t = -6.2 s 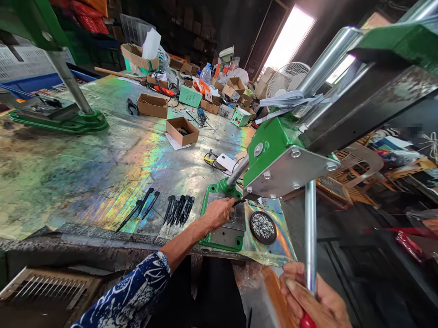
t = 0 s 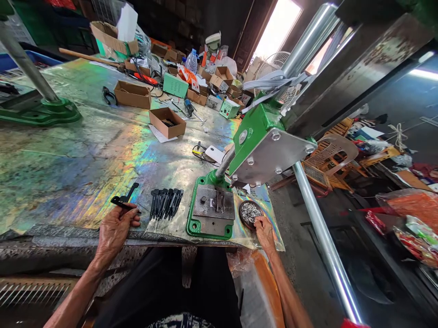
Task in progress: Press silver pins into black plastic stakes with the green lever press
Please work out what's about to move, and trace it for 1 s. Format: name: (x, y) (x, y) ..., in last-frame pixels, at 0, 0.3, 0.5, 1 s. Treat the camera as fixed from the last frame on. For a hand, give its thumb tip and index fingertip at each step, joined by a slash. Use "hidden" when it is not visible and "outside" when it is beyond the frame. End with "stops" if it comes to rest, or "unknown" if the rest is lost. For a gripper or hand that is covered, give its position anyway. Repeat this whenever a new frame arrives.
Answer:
black plastic stake: (125, 205) (130, 206) (168, 216) (184, 224)
left hand: (140, 209)/(136, 207) (147, 210)/(143, 208) (176, 217)/(174, 215) (191, 222)/(192, 222)
right hand: (254, 216)/(254, 221) (255, 216)/(256, 222) (244, 219)/(244, 224) (200, 235)/(200, 244)

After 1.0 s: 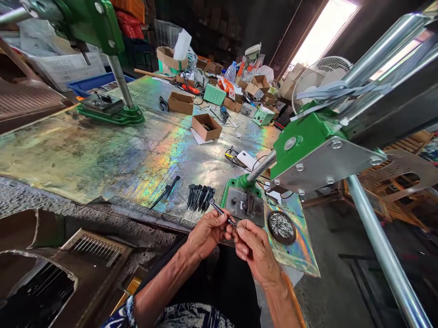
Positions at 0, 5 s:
silver press lever with red grip: (387, 252) (319, 224)
black plastic stake: (224, 215) (263, 195)
left hand: (230, 215)/(229, 216) (249, 204)/(253, 203)
right hand: (239, 227)/(237, 236) (292, 239)/(298, 240)

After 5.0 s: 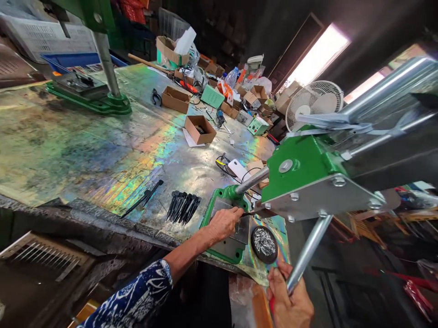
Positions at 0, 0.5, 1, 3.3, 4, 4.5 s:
silver press lever with red grip: (306, 258) hidden hidden outside stops
black plastic stake: (136, 204) (136, 204) (136, 204) (141, 201) (161, 205) (159, 206)

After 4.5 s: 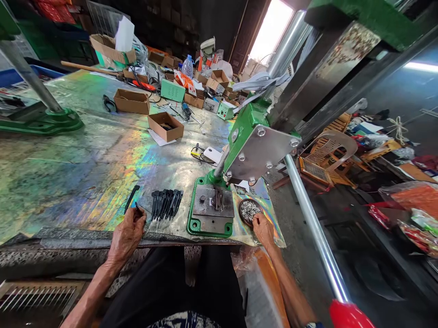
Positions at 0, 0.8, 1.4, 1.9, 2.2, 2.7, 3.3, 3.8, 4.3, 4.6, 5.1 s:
black plastic stake: (138, 210) (137, 210) (201, 219) (199, 225) (199, 228) (188, 225) (186, 226) (188, 226) (193, 225) (197, 218) (208, 200)
left hand: (145, 216)/(143, 215) (146, 218)/(145, 216) (209, 225)/(208, 225) (206, 228)/(206, 227) (209, 232)/(207, 231) (197, 221)/(195, 225) (197, 222)/(194, 224) (199, 222)/(196, 225) (200, 225)/(202, 226) (206, 221)/(206, 223) (214, 201)/(213, 203)
right hand: (255, 218)/(254, 219) (253, 216)/(255, 220) (218, 234)/(216, 236) (212, 237)/(213, 241) (215, 228)/(214, 235) (205, 235)/(205, 236) (202, 238)/(205, 235) (203, 239)/(205, 236) (206, 234)/(211, 232) (211, 229)/(216, 226) (217, 212)/(222, 210)

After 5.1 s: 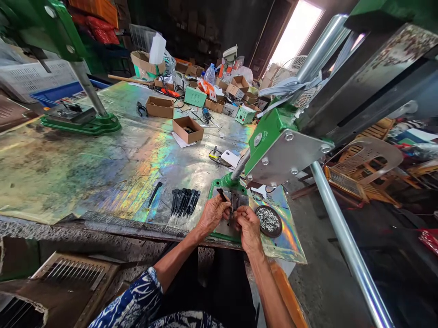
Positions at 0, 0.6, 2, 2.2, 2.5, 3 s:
silver press lever with red grip: (348, 244) (348, 244) hidden hidden (298, 222) (295, 216)
black plastic stake: (225, 201) (229, 193) (241, 195) (243, 192) stops
left hand: (232, 203)/(230, 205) (233, 198)/(232, 199) (235, 201)/(237, 199) stops
right hand: (234, 214)/(238, 213) (292, 245)/(293, 240) unknown

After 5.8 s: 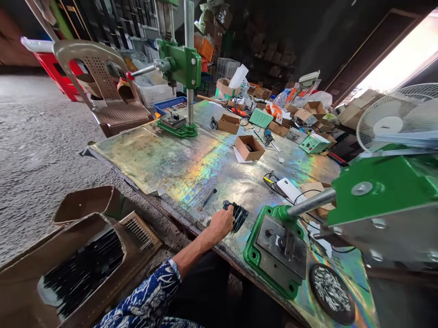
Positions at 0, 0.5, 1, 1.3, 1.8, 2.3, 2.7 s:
black plastic stake: (209, 197) (211, 195) (210, 201) (215, 212) (225, 224) (234, 229) (265, 244)
left hand: (232, 218)/(231, 213) (205, 201)/(207, 197) (218, 209)/(212, 208) (226, 223)/(221, 219) (239, 236)/(232, 235) (248, 243)/(242, 238) (283, 255)/(274, 252)

